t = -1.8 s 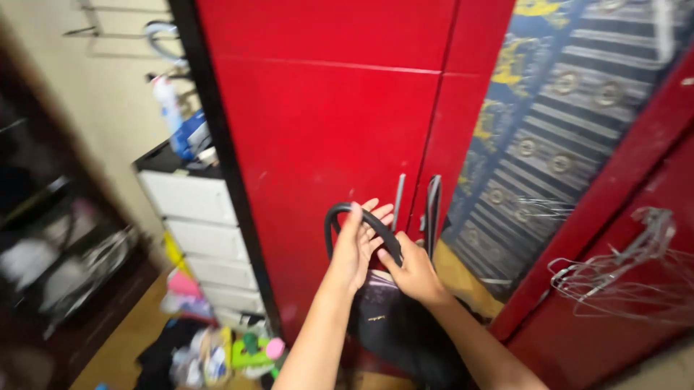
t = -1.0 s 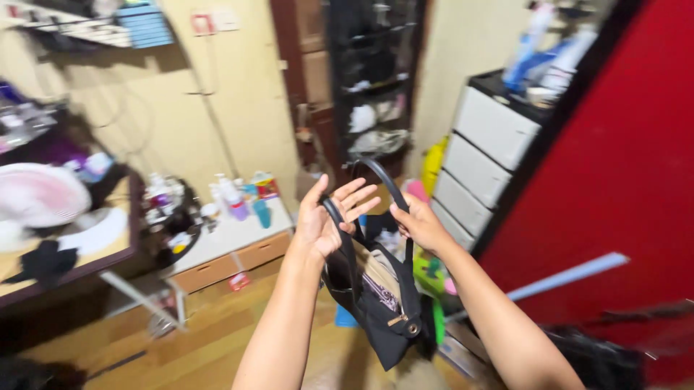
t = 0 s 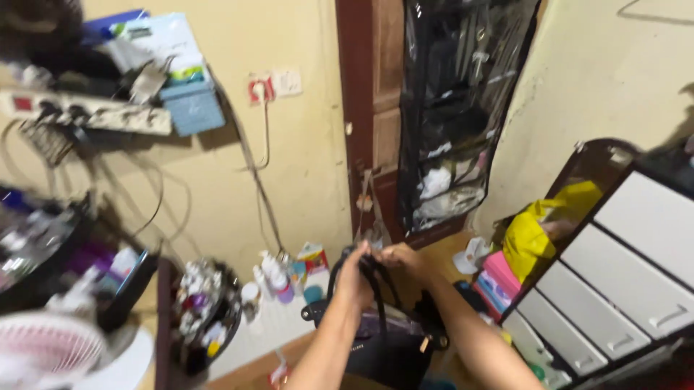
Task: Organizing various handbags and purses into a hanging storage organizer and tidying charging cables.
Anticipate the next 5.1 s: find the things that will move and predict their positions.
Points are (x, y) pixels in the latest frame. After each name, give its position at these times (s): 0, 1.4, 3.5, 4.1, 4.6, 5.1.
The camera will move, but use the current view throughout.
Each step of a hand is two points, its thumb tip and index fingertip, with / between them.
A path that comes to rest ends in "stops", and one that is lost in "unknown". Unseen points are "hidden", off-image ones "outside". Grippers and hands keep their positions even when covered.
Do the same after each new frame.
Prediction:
black tote handbag: (382, 349) (402, 276) hidden (420, 224) (404, 225) (401, 204)
purple purse with gold chain: (380, 323) hidden hidden hidden (414, 222) (413, 188)
clear zippered hanging bag organizer: (461, 103) (449, 150) (456, 79) (440, 60) stops
left hand: (364, 244)/(367, 252) (402, 247)/(402, 251) unknown
right hand: (388, 256)/(386, 264) (415, 243)/(413, 242) (435, 138)/(431, 144) (445, 43)/(441, 49) (427, 186)/(425, 187) (427, 153)/(428, 159)

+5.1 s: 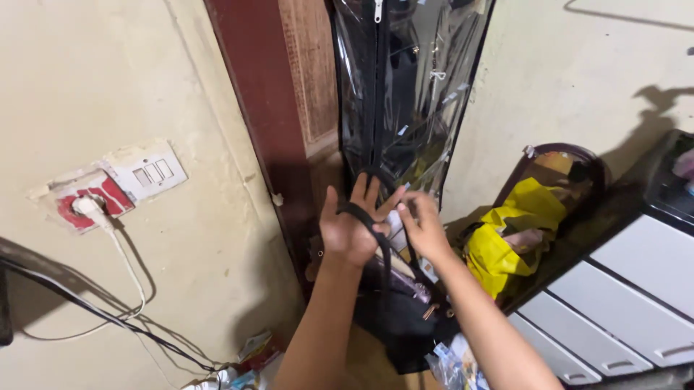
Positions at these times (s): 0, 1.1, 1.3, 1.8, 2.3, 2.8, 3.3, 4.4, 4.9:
black tote handbag: (390, 316) (401, 355) (388, 344) (361, 323) (328, 273) (308, 258) hidden (287, 230) (300, 235)
purple purse with gold chain: (401, 282) (413, 274) (432, 228) (382, 199) (382, 198) (337, 208) (355, 215) (340, 170) (352, 165)
beige handbag: (399, 263) (367, 295) (362, 300) hidden hidden hidden hidden hidden hidden
clear zippered hanging bag organizer: (403, 87) (403, 87) (403, 87) (403, 87) (403, 87) (403, 87) (403, 87) (427, 43) (427, 55)
left hand: (327, 187)/(368, 168) (340, 215)/(354, 193) (317, 223)/(330, 208) (353, 240)/(350, 239) (361, 239)/(351, 229) (346, 222)/(353, 217) (314, 228)/(322, 218) (325, 205)/(326, 191) (338, 197)/(338, 175)
right hand: (401, 207)/(401, 210) (447, 254)/(449, 245) (502, 219)/(499, 214) (446, 194)/(479, 148) (421, 221)/(426, 204) (389, 239)/(362, 220) (377, 163)/(377, 162) (356, 129)/(352, 117) (355, 134)/(351, 130)

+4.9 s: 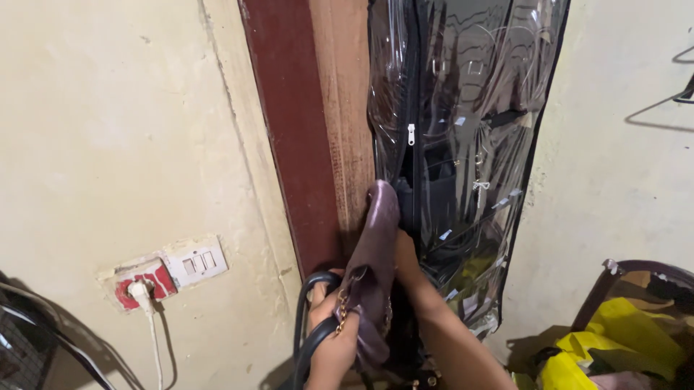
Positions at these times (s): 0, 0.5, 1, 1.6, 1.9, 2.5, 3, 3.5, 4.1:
black tote handbag: (308, 349) (317, 347) (301, 348) (304, 341) (312, 336) (321, 313) (313, 298) (306, 287) (295, 272)
purple purse with gold chain: (371, 276) (378, 276) (373, 280) (374, 283) (403, 271) (377, 256) (376, 261) (369, 251) (366, 248)
clear zippered hanging bag organizer: (455, 168) (450, 175) (457, 176) (452, 175) (433, 169) (432, 161) (425, 163) (436, 167) (447, 169)
left hand: (353, 310)/(355, 286) (352, 306)/(353, 279) (350, 313)/(352, 292) (360, 318)/(362, 303) (381, 308)/(388, 293) (354, 290)/(357, 271) (350, 285)/(346, 271) (348, 269)/(351, 259) (338, 258)/(337, 240)
right hand: (388, 233)/(385, 229) (411, 251)/(422, 229) (400, 252)/(406, 228) (358, 272)/(383, 230) (358, 268)/(382, 229) (429, 327)/(450, 286) (378, 255)/(396, 225) (385, 232)/(393, 215) (399, 226)/(402, 213)

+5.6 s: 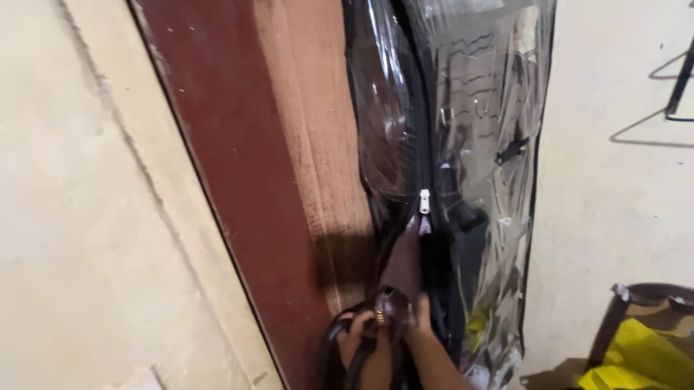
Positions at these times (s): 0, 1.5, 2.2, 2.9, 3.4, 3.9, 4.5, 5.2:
black tote handbag: (347, 363) (354, 362) (382, 384) (355, 363) (358, 353) (364, 345) (372, 346) (392, 343)
purple purse with gold chain: (399, 282) (406, 279) (394, 258) (398, 263) (388, 272) (403, 273) (402, 258) (392, 217)
clear zippered hanging bag organizer: (453, 211) (451, 210) (442, 203) (436, 204) (438, 207) (441, 204) (442, 210) (450, 200)
left hand: (388, 322)/(374, 311) (399, 339)/(392, 313) (380, 321)/(384, 310) (397, 308)/(388, 297) (390, 302)/(390, 297) (399, 306)/(390, 301) (401, 303)/(377, 286) (414, 320)/(396, 295)
right hand: (387, 286)/(391, 275) (402, 312)/(405, 292) (392, 281)/(388, 273) (417, 295)/(411, 276) (422, 197)/(425, 192) (411, 190)/(419, 176) (479, 274)/(482, 252) (394, 207)/(396, 183)

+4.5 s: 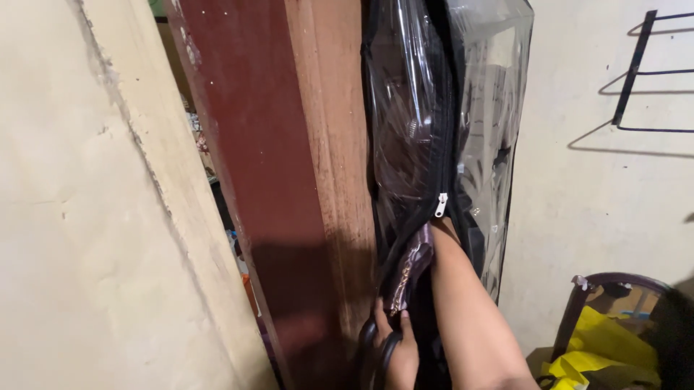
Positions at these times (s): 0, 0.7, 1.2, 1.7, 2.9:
black tote handbag: (375, 360) (392, 355) outside outside outside
purple purse with gold chain: (412, 265) (403, 224) (408, 218) stops
clear zippered hanging bag organizer: (445, 217) (456, 206) (454, 211) (467, 211) (462, 230)
left hand: (402, 313)/(376, 297) (413, 329)/(392, 305) (411, 349)/(400, 331) (410, 367)/(402, 350) (450, 386)/(448, 352)
right hand: (482, 278)/(482, 256) (396, 215)/(396, 190) (408, 298)/(444, 256) (426, 298)/(422, 267) outside

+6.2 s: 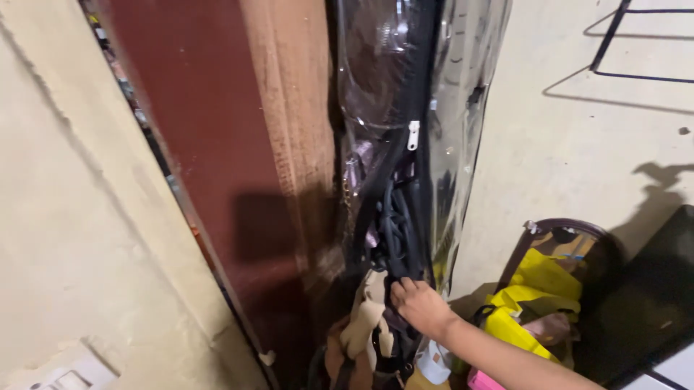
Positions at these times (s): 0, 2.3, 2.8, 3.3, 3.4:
beige handbag: (367, 320) (366, 278) (370, 280) (375, 272) (367, 279)
clear zippered hanging bag organizer: (410, 163) (386, 155) (387, 160) (393, 161) (394, 165)
right hand: (404, 303)/(398, 292) (383, 310)/(380, 300) (383, 315)/(382, 307) (379, 299)/(378, 280) (380, 295)/(381, 275)

